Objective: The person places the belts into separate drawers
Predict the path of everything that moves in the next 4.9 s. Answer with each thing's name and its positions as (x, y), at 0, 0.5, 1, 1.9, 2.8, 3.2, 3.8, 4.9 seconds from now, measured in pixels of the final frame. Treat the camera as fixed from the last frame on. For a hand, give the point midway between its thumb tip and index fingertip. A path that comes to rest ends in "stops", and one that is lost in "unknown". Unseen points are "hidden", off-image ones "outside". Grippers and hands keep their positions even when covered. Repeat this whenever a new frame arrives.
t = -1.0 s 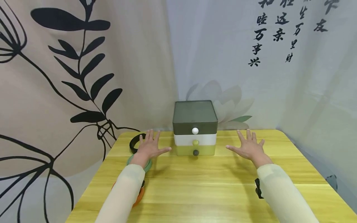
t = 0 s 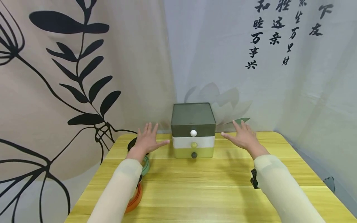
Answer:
left hand: (160, 132) (159, 126) (160, 121) (168, 110) (176, 113) (178, 118) (183, 126) (190, 133)

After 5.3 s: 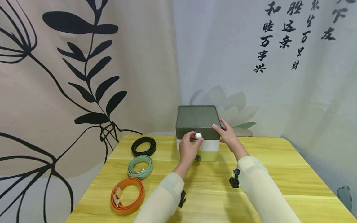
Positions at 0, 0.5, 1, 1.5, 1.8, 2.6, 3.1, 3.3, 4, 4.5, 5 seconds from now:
dark green drawer with white knob: (199, 133) (199, 133) (199, 133) (198, 133) (199, 135) (199, 137) (199, 139) (200, 140) (201, 143) stops
left hand: (196, 135) (197, 136) (196, 135) (196, 136) (196, 137) (196, 142) (197, 146) (198, 149) (198, 154) (198, 156) (187, 151)

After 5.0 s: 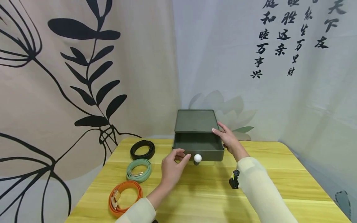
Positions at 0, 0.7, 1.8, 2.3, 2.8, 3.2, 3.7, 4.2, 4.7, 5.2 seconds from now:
left hand: (185, 153) (156, 140) (131, 142) (126, 143) (127, 148) (128, 149) (129, 152) (130, 154) (132, 155) (132, 157)

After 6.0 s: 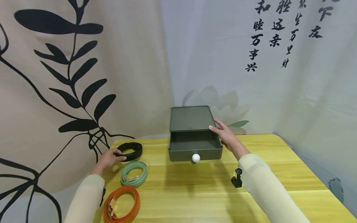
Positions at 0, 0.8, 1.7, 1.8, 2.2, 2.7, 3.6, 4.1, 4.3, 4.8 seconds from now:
coiled black belt: (129, 152) (129, 141) (137, 128) (138, 127) (149, 126) (165, 129) (188, 140) (192, 143) stops
left hand: (121, 156) (120, 146) (123, 134) (124, 134) (134, 133) (149, 135) (170, 143) (175, 144) (176, 144) (178, 142)

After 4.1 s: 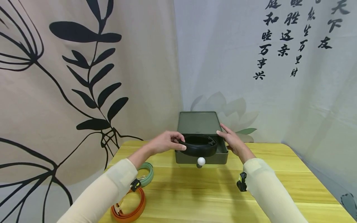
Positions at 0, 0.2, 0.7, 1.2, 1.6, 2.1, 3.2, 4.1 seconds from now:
left hand: (182, 145) (183, 145) (185, 144) (188, 143) (189, 144) (186, 138) (188, 134) (190, 142)

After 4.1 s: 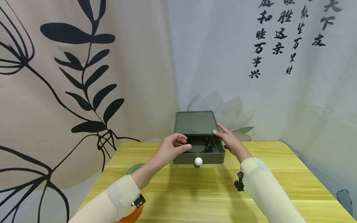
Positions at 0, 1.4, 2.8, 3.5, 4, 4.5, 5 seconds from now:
dark green drawer with white knob: (199, 152) (199, 152) (198, 151) (198, 150) (198, 147) (197, 145) (198, 143)
left hand: (186, 143) (191, 162) (195, 161) (195, 158) (194, 153) (194, 149) (194, 148)

